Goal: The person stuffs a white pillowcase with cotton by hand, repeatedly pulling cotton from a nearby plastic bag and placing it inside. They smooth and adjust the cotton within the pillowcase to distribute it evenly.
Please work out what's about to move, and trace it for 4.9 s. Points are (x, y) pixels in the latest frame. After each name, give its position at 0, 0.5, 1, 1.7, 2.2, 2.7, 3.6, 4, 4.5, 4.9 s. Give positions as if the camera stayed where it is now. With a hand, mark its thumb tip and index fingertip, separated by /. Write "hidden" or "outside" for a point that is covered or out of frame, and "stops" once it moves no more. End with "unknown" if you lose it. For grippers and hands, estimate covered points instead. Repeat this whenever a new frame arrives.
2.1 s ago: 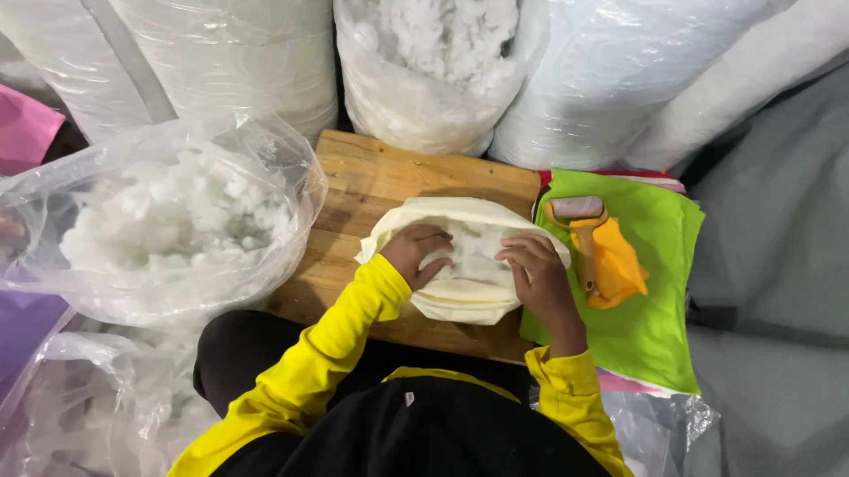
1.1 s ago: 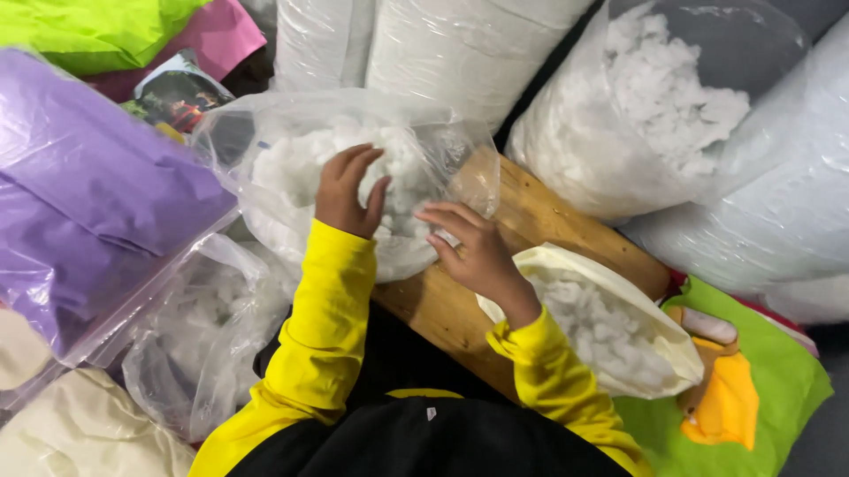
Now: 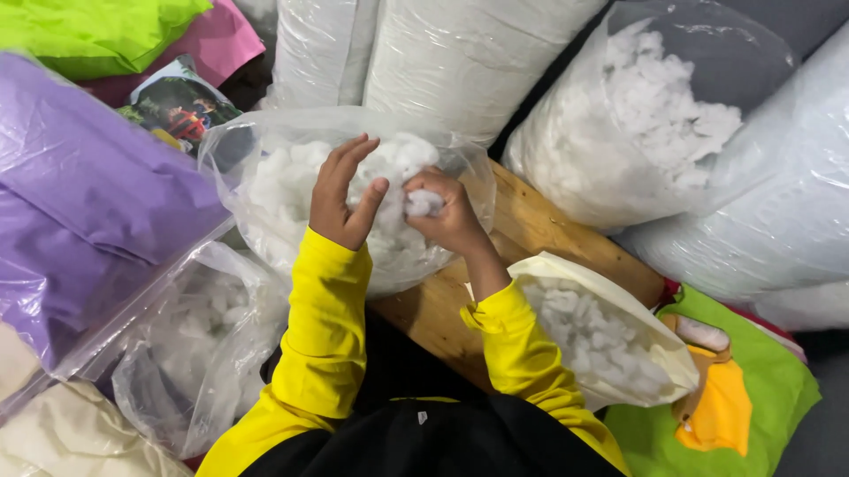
handful of white cotton: (398, 183) (559, 245) (592, 285) (559, 261) (598, 288) (543, 255) (573, 291) (552, 273) (537, 276) (546, 269)
left hand: (387, 184)/(379, 140) (553, 281)/(576, 183) (578, 295)/(574, 267) (562, 253)/(578, 254) (589, 284)/(603, 287) (553, 267)/(563, 260) (574, 296)/(586, 266) (565, 285)/(574, 280) (549, 278)/(554, 280) (557, 278)/(564, 280)
right hand: (400, 215)/(406, 198) (540, 268)/(561, 258) (624, 335)/(622, 325) (581, 334)/(591, 341) (618, 325)/(634, 312) (655, 346)/(661, 344) (597, 339)/(597, 337) (666, 358)/(665, 352) (651, 350)/(659, 343) (622, 353)/(615, 337)

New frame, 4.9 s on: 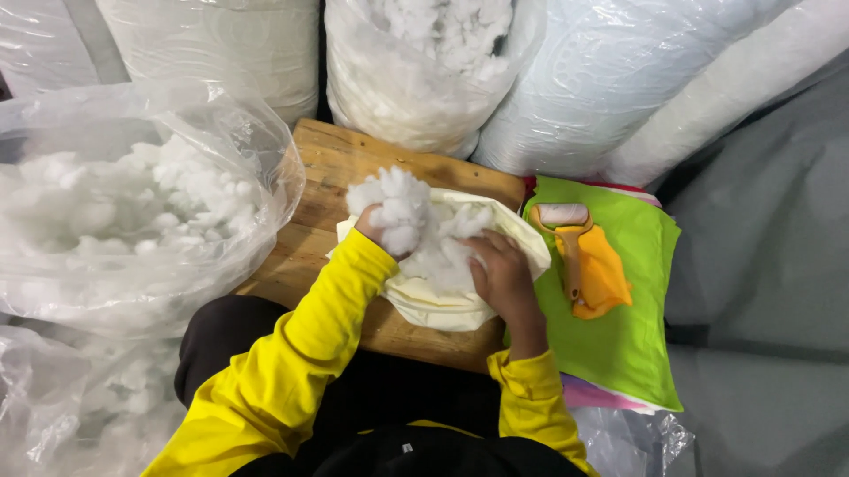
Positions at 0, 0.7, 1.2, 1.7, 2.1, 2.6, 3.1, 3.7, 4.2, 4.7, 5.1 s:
handful of white cotton: (393, 208) (428, 226) (403, 217) (401, 216) (402, 220) (433, 233) (395, 206) (427, 226) (429, 222) (462, 247) (462, 243)
left hand: (405, 213)/(413, 212) (419, 220)/(427, 225) (419, 219)/(422, 225) (416, 218)/(418, 225) (421, 227)/(425, 229) (431, 245)/(435, 240) (400, 209)/(409, 208) (429, 240)/(428, 239) (422, 227)/(424, 212) (445, 245)/(464, 211) (432, 253)/(443, 220)
right hand: (471, 259)/(463, 246) (479, 255)/(480, 252) (491, 241)/(488, 216) (483, 238)/(478, 223) (479, 257)/(481, 238) (440, 254)/(446, 256) (432, 257)/(437, 240) (464, 268)/(453, 248) (474, 273)/(450, 265) (456, 243)/(456, 235) (481, 262)/(485, 225)

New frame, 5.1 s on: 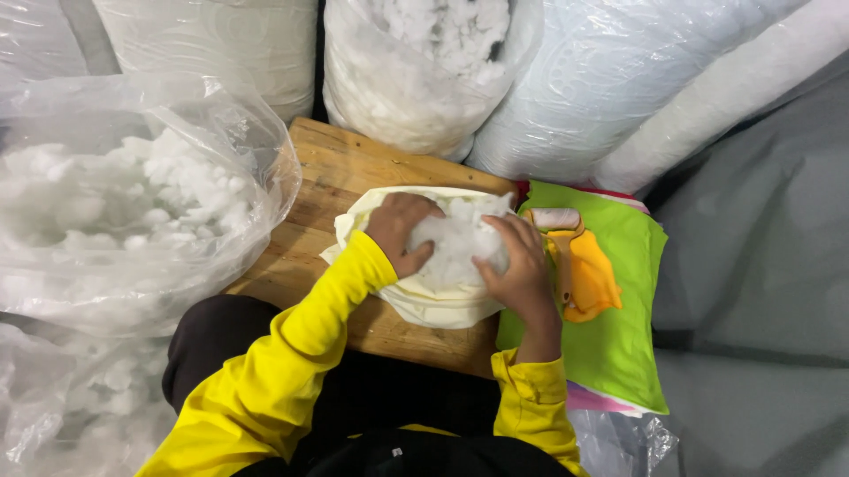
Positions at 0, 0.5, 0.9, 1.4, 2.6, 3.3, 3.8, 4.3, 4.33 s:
cream white pillowcase: (438, 258) (432, 259) (432, 259) (438, 250) (442, 244) (450, 245) (447, 210) (433, 248) (432, 252)
left hand: (429, 248)/(440, 215) (412, 244)/(411, 224) (416, 251)/(417, 237) (441, 270)/(446, 238) (363, 188)/(359, 203) (331, 199)/(330, 154) (284, 156)/(287, 98) (358, 316)/(364, 283) (373, 320)/(378, 285)
right hand: (477, 256)/(482, 220) (477, 268)/(478, 243) (461, 268)/(464, 275) (455, 244)/(459, 218) (517, 245)/(525, 236) (605, 243)/(613, 229) (626, 186)/(640, 158) (506, 312)/(486, 311) (503, 313)/(484, 312)

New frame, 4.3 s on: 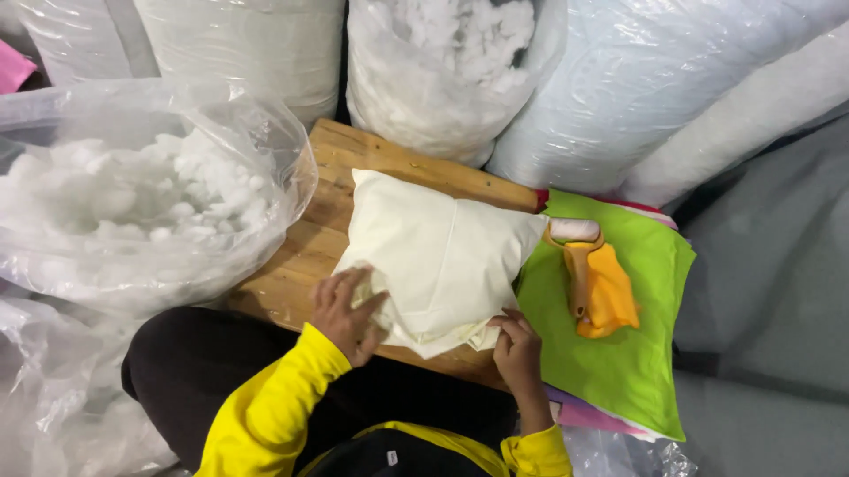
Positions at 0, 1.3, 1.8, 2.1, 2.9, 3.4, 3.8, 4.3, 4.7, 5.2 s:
cream white pillowcase: (438, 262) (429, 266) (436, 257) (426, 259) (424, 253) (423, 256) (438, 257) (465, 231) (446, 245) (439, 249)
left hand: (378, 327)/(384, 293) (413, 309)/(364, 247) (365, 221)/(323, 199) (406, 236)/(374, 212) (413, 197)/(397, 179) (393, 227)/(350, 192) (440, 259)/(391, 226) (439, 368)/(453, 345) (446, 277)/(445, 251) (431, 228)/(433, 198)
right hand: (508, 326)/(488, 324) (376, 219)/(376, 194) (510, 230)/(521, 214) (462, 229)/(476, 214) (457, 204)/(459, 185) (488, 236)/(497, 222) (465, 255)/(494, 238) (406, 278)/(394, 241) (453, 229)/(466, 200) (443, 233)/(452, 207)

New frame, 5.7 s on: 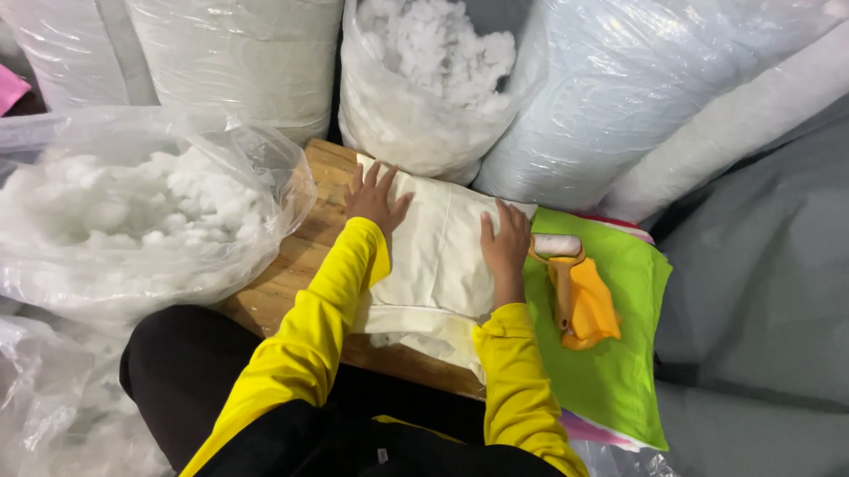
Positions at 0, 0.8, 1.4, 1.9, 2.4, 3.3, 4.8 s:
cream white pillowcase: (435, 262) (439, 260) (456, 272) (441, 308) (450, 254) (405, 310) (426, 281)
left hand: (409, 199)/(397, 177) (370, 353)/(353, 291) (368, 239)/(373, 241) (371, 231)/(390, 244) (323, 229)/(340, 200) (399, 297)/(397, 288) (314, 242)/(334, 234)
right hand: (476, 218)/(489, 202) (486, 352)/(499, 307) (567, 261)/(557, 243) (517, 291)/(536, 251) (580, 252)/(585, 226) (416, 301)/(423, 283) (533, 257)/(518, 245)

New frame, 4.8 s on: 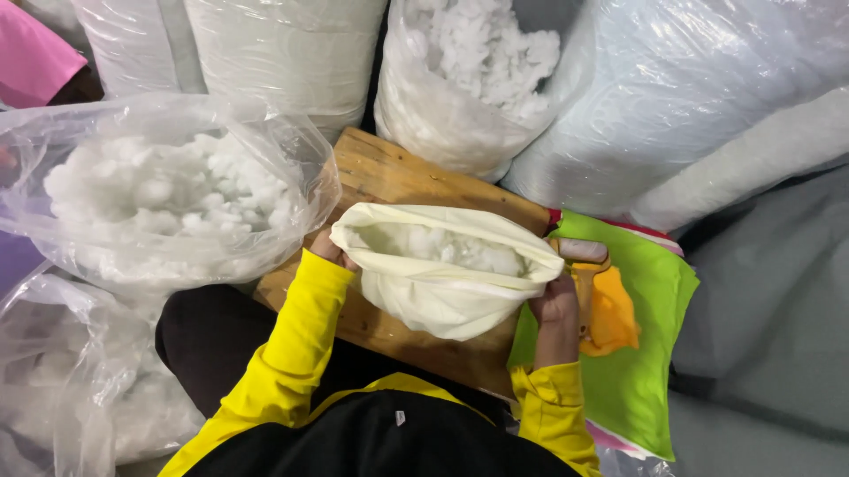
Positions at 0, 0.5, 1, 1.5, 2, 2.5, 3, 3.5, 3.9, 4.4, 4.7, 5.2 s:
cream white pillowcase: (446, 268) (433, 285) (419, 252) (420, 258) (425, 266) (424, 266) (419, 256) (416, 254) (434, 248) (425, 245) (423, 242) (410, 258)
left hand: (341, 218)/(361, 213) (388, 266)/(371, 217) (393, 252)/(406, 222) (405, 245)/(420, 225) (415, 265)/(426, 230) (412, 286)/(429, 241) (391, 243)/(414, 223) (400, 262)/(414, 217) (414, 266)/(422, 212) (397, 260)/(404, 208) (399, 263)/(410, 210) (398, 261)/(418, 217)
right hand: (553, 255)/(540, 242) (490, 296)/(486, 294) (440, 262)/(427, 244) (444, 277)/(428, 252) (454, 284)/(446, 261) (438, 288)/(438, 280) (433, 271)/(433, 263) (433, 272)/(433, 258) (422, 266)/(434, 243) (421, 264)/(424, 245) (421, 266)/(421, 252) (445, 275)/(436, 260)

